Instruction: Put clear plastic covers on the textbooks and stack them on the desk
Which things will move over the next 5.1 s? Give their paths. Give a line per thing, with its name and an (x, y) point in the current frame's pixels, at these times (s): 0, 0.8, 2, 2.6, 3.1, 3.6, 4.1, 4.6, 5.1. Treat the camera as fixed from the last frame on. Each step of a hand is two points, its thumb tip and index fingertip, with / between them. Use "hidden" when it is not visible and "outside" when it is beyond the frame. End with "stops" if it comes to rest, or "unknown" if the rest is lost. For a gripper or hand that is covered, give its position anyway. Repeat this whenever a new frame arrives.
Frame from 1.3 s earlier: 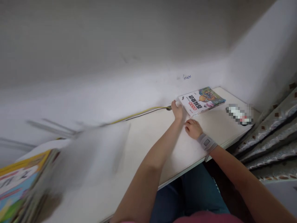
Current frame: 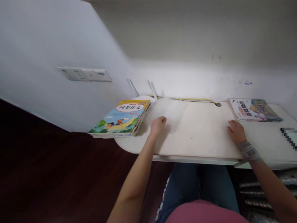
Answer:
yellow and blue composition textbook: (122, 118) (122, 118) (123, 117) (122, 105) (195, 109) (203, 129) (197, 129) (185, 127) (185, 127)
clear plastic book cover: (169, 116) (203, 128) (198, 129) stops
left hand: (168, 120)/(170, 121) (174, 138)/(174, 134) (139, 125)/(135, 123) (116, 113)/(115, 115) (177, 118)/(177, 111) (189, 133)/(190, 132) (180, 134)/(179, 130) (169, 134)/(166, 129) (173, 135)/(168, 132)
right hand: (227, 128)/(226, 122) (234, 141)/(229, 135) (228, 143)/(228, 136) (228, 142)/(228, 136) (228, 142)/(228, 136) (228, 142)/(228, 136) (228, 142)/(227, 136) (228, 142)/(228, 136) (200, 151)/(199, 141)

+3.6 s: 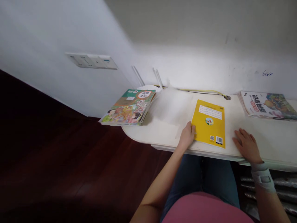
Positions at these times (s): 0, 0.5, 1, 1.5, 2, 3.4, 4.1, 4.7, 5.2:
yellow and blue composition textbook: (209, 123) (202, 122) (189, 119) (189, 119) (190, 119) (201, 120) (203, 120) (205, 121) (206, 121)
left hand: (194, 126)/(195, 125) (185, 126)/(184, 122) (173, 125)/(171, 121) (177, 127)/(173, 123) (203, 129)/(201, 115) (231, 140)/(231, 132) (232, 142)/(229, 132) (224, 134)/(223, 125) unknown
right hand: (235, 139)/(235, 132) (235, 138)/(234, 132) (235, 139)/(235, 132) (204, 145)/(204, 135) (201, 144)/(198, 137) (229, 147)/(233, 134) (236, 138)/(238, 129) (236, 138)/(238, 129) (234, 139)/(237, 129)

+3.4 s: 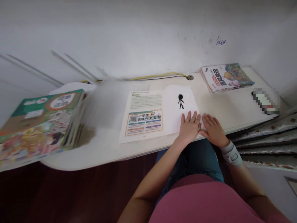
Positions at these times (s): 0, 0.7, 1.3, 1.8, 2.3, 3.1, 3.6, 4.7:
yellow and blue composition textbook: (162, 113) (164, 113) (165, 114) (167, 114) (169, 114) hidden hidden (178, 111)
left hand: (200, 123)/(200, 115) (201, 125)/(198, 116) (192, 120)/(189, 110) unknown
right hand: (199, 131)/(201, 117) (205, 119)/(206, 110) stops

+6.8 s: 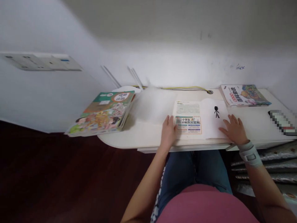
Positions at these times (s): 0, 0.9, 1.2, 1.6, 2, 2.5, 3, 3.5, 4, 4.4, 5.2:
yellow and blue composition textbook: (202, 120) (204, 115) (198, 121) (198, 120) (201, 120) (202, 121) (202, 120) (210, 121) (207, 121) stops
clear plastic book cover: (197, 120) (190, 116) (188, 122) (191, 123) (194, 123) (196, 123) (192, 121) stops
left hand: (176, 125)/(173, 116) (174, 111)/(172, 116) (151, 129)/(151, 130) (176, 125)/(172, 115) (193, 135)/(192, 126) (193, 136)/(194, 129) (191, 135)/(191, 124) (181, 131)/(180, 122) (183, 133)/(180, 123) (183, 133)/(180, 123) (185, 134)/(179, 122)
right hand: (220, 128)/(222, 121) (226, 119)/(220, 113) (226, 125)/(222, 121) (228, 124)/(227, 118) (231, 128)/(228, 121) (233, 128)/(231, 125) (168, 120)/(171, 117) (187, 118)/(186, 113) (187, 111)/(187, 102) (191, 109)/(195, 99) (191, 112)/(194, 105)

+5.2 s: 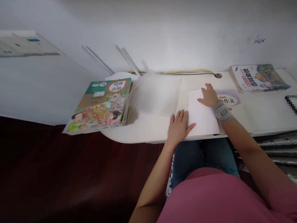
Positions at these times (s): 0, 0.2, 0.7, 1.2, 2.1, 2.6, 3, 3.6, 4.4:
yellow and blue composition textbook: (217, 111) (217, 112) (217, 112) (214, 111) (211, 112) (211, 112) (212, 112) (210, 113) (210, 114)
left hand: (194, 124)/(186, 112) (194, 124)/(186, 112) (193, 124)/(189, 112) (190, 122)/(185, 111) (185, 122)/(183, 113) (181, 125)/(178, 117) (181, 125)/(178, 117) (180, 124)/(176, 116) (175, 123)/(168, 113)
right hand: (198, 100)/(201, 91) (199, 99)/(202, 92) (198, 96)/(201, 91) (203, 117)/(204, 104) (202, 116)/(204, 103) (207, 121)/(207, 106) (209, 121)/(209, 106) (205, 124)/(204, 110) (200, 127)/(202, 111)

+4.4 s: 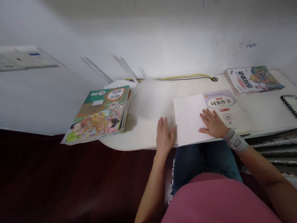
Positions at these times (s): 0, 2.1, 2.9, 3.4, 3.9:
yellow and blue composition textbook: (207, 117) (215, 112) (205, 115) stops
clear plastic book cover: (200, 118) (215, 113) (205, 115) stops
left hand: (173, 128)/(166, 118) (192, 93)/(191, 96) (185, 99)/(182, 94) (207, 107)/(198, 100) (204, 110)/(199, 99)
right hand: (198, 131)/(200, 115) (234, 94)/(236, 95) (225, 96)/(223, 93) (225, 95)/(222, 92) (193, 103)/(189, 103)

